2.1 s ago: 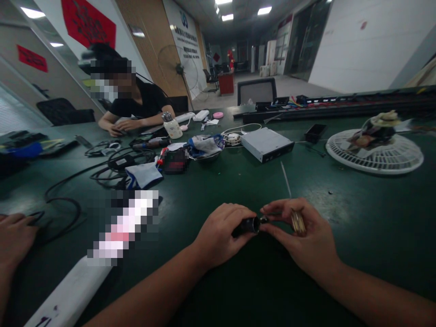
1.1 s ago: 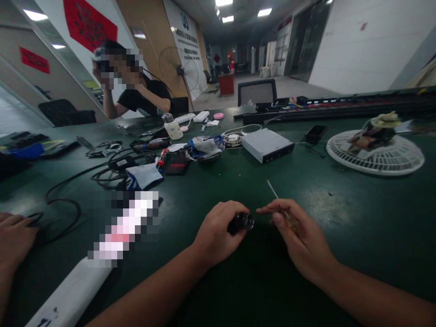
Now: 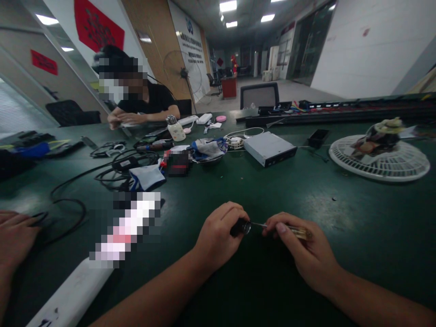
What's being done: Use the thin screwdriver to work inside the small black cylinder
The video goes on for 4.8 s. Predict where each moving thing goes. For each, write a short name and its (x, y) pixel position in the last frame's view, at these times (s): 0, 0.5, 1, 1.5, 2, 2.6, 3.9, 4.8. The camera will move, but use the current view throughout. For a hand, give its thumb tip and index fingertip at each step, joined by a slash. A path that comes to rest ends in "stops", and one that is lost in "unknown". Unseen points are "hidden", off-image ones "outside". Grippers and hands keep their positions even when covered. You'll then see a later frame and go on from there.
small black cylinder: (240, 227) (242, 225) (235, 215) (244, 224) (241, 222) (243, 223) (240, 219) (238, 221)
thin screwdriver with amber handle: (281, 229) (287, 225) (265, 226) (281, 220) (267, 234) (270, 228) (281, 218) (278, 235)
left hand: (240, 225)/(249, 222) (236, 224)/(250, 219) (230, 218)/(244, 207) (242, 230)/(252, 214) (239, 229)/(246, 217) (241, 231)/(249, 218) (240, 225)/(247, 215) (236, 223)/(246, 217)
right hand: (276, 226)/(266, 233) (283, 219)/(273, 227) (263, 237)/(255, 236) (272, 233)/(274, 231) (263, 251)/(261, 246) (266, 244)/(264, 240) (277, 222)/(264, 218) (274, 229)/(267, 246)

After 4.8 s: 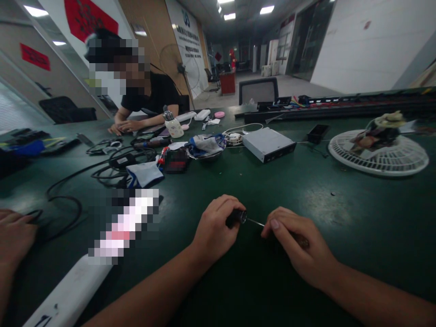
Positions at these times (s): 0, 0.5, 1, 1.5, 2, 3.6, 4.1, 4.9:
small black cylinder: (236, 217) (236, 222) (239, 221) (242, 224) (239, 218) (249, 213) (251, 216) (253, 219)
thin screwdriver with amber handle: (277, 231) (277, 234) (279, 232) (284, 234) (280, 228) (272, 206) (278, 203) (287, 197)
left hand: (234, 219)/(244, 213) (238, 220)/(248, 216) (238, 220)/(248, 215) (240, 224)/(252, 217) (239, 220)/(248, 212) (255, 222)/(261, 193) unknown
right hand: (272, 225)/(265, 242) (274, 227)/(267, 245) (274, 222)/(271, 244) (280, 216)/(274, 240) (277, 215)/(270, 235) (264, 227)/(261, 224) unknown

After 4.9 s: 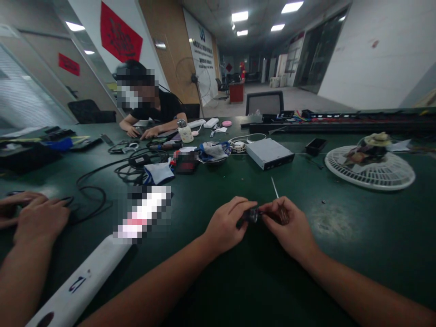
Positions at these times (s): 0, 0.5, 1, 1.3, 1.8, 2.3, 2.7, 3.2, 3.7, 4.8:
small black cylinder: (249, 216) (246, 222) (247, 226) (248, 226) (235, 212) (235, 215) (234, 214) (237, 216) (236, 217) (240, 213)
thin screwdriver with amber handle: (279, 200) (275, 202) (272, 204) (269, 207) (270, 209) (266, 218) (266, 221) (267, 220) (266, 225) (268, 211)
left hand: (246, 218)/(257, 204) (242, 227)/(250, 218) (243, 225)/(253, 222) (244, 224)/(253, 222) (232, 217)/(239, 206) (234, 217)/(239, 211) (232, 216)/(240, 211) (234, 217)/(243, 212) (233, 217)/(244, 213) (239, 218)/(246, 206)
right hand: (263, 216)/(274, 214) (258, 222)/(270, 223) (255, 223)/(266, 219) (253, 224)/(258, 217) (274, 210)/(261, 206) (265, 216)/(252, 219) (265, 220)/(252, 223) (262, 220)/(253, 223) (261, 220)/(253, 227) (260, 221)/(262, 223)

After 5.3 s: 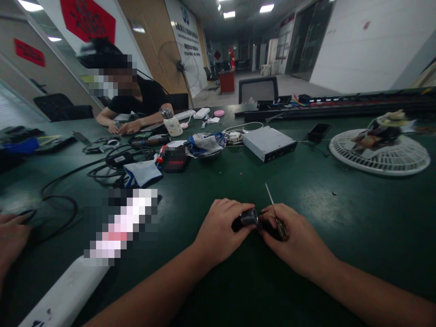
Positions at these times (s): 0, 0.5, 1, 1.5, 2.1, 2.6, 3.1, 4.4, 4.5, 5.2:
small black cylinder: (246, 219) (249, 227) (249, 231) (235, 213) (237, 218) (236, 217) (236, 218) (240, 221) (237, 219) (238, 214)
thin screwdriver with amber handle: (276, 214) (289, 205) (281, 207) (287, 208) (280, 223) (277, 225) (277, 225) (282, 226) (284, 225) (272, 216)
small round metal insert: hidden (262, 221) hidden hidden hidden hidden hidden (249, 226) (248, 224) (256, 229)
left hand: (252, 227)/(254, 209) (255, 233)/(258, 221) (252, 234)/(258, 227) (235, 219)/(237, 207) (237, 222)/(241, 212) (237, 222)/(241, 213) (236, 223)/(242, 213) (237, 223)/(244, 216) (237, 222)/(244, 215) (239, 217)/(246, 208)
right hand: (265, 230)/(274, 231) (266, 224)/(284, 224) (262, 229)/(273, 222) (284, 212)/(271, 205) (277, 225)/(264, 229) (273, 228)/(261, 230) (276, 226)/(264, 227) (274, 221)/(265, 231) (279, 219)/(268, 227) (262, 236)/(260, 230)

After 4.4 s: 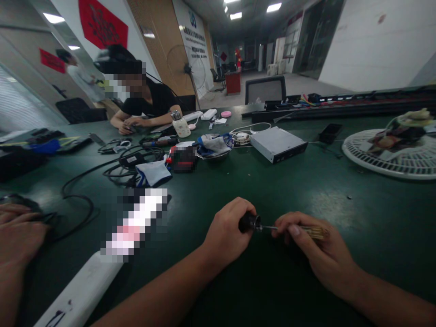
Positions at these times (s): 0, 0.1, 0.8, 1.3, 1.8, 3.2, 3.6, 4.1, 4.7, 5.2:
small black cylinder: (249, 223) (247, 220) (247, 215) (251, 212) (259, 228) (248, 217) (246, 215) (250, 215) (241, 209) (242, 206)
thin screwdriver with amber handle: (294, 230) (297, 228) (282, 218) (296, 207) (296, 207) (298, 231) (294, 227) (298, 223) (298, 224) (283, 219)
small round metal insert: (260, 228) (260, 227) (267, 231) (275, 224) (273, 223) (257, 217) (255, 215) (260, 216) (274, 245) (273, 234)
left hand: (246, 224)/(254, 218) (246, 223)/(253, 217) (248, 219)/(255, 209) (256, 220)/(259, 203) (266, 236)/(273, 219) (248, 223)/(252, 211) (247, 220)/(252, 209) (250, 219)/(256, 210) (242, 213)/(248, 203) (247, 209)/(247, 199)
right hand: (287, 224)/(277, 234) (291, 222)/(279, 230) (272, 239)/(270, 232) (279, 226)/(288, 223) (278, 225)/(289, 225) (294, 233)/(281, 230) (288, 228)/(277, 226) (291, 223)/(281, 226) (287, 231)/(278, 230) (277, 240)/(274, 234)

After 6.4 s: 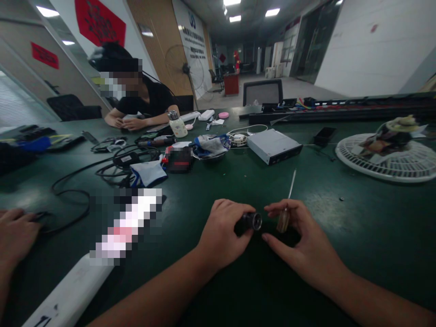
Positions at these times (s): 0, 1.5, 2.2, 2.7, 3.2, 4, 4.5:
thin screwdriver with amber handle: (288, 202) (291, 228) (293, 231) (291, 231) (289, 225) (290, 228) (293, 228)
right hand: (268, 233)/(274, 210) (288, 230)/(275, 234) (287, 230)/(276, 240) (285, 226)/(274, 236) (284, 221)/(272, 231) (285, 225)/(273, 236) (289, 226)/(279, 239)

